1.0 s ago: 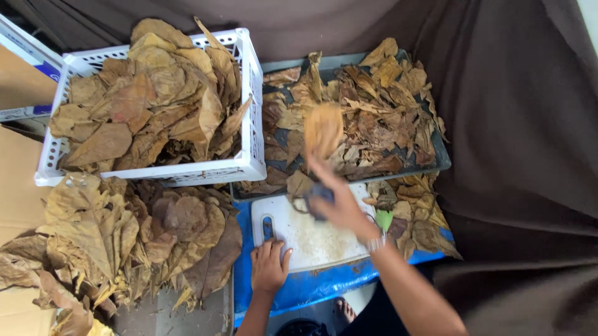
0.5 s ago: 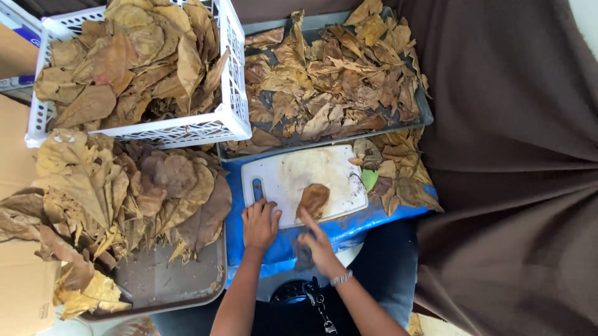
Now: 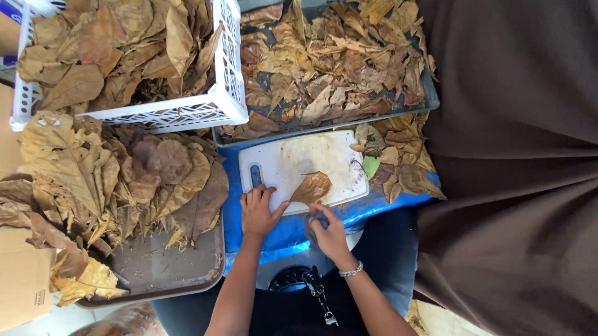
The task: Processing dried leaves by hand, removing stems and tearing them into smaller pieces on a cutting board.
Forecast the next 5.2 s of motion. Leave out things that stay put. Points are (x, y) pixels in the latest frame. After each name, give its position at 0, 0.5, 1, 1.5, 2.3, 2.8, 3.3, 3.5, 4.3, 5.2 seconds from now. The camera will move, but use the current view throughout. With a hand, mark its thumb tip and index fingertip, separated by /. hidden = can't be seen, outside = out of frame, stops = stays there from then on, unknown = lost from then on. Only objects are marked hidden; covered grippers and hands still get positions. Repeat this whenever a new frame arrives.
small brown dried leaf: (311, 188) (300, 192) (299, 194) (303, 190) (300, 196) (296, 190) (306, 181) (308, 181) (299, 183) (298, 184)
small dark gray cloth: (316, 227) (313, 222) (310, 218) (315, 212) (323, 204) (345, 201) (296, 190) (294, 188) (314, 163) (306, 169)
left hand: (290, 202)/(274, 191) (290, 204)/(277, 192) (287, 203)/(283, 196) (286, 204)/(282, 201) (290, 202)/(282, 202) (284, 196)/(279, 202) (289, 197)/(284, 204) stops
right hand: (311, 220)/(309, 204) (295, 221)/(291, 201) (307, 218)/(304, 195) (285, 207)/(286, 203) (315, 203)/(319, 191) (346, 183)/(344, 182) (287, 190)/(296, 184) (289, 195)/(293, 185) (302, 172)/(304, 167) (298, 178)/(301, 171)

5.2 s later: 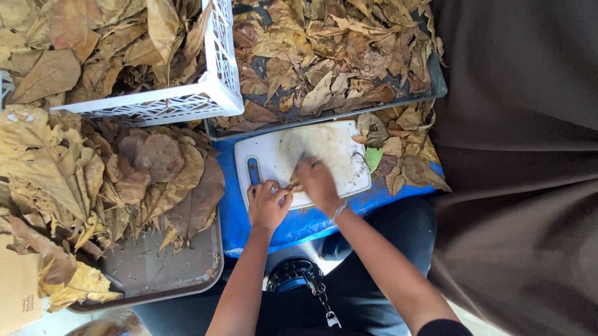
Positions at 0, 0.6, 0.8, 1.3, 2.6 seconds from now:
small dark gray cloth: (306, 161) (300, 174) (312, 158) (302, 168) (291, 173)
right hand: (298, 169)/(301, 162) (294, 182)/(295, 175) (303, 166)/(306, 163) (294, 174)/(294, 166) (294, 194)/(285, 174)

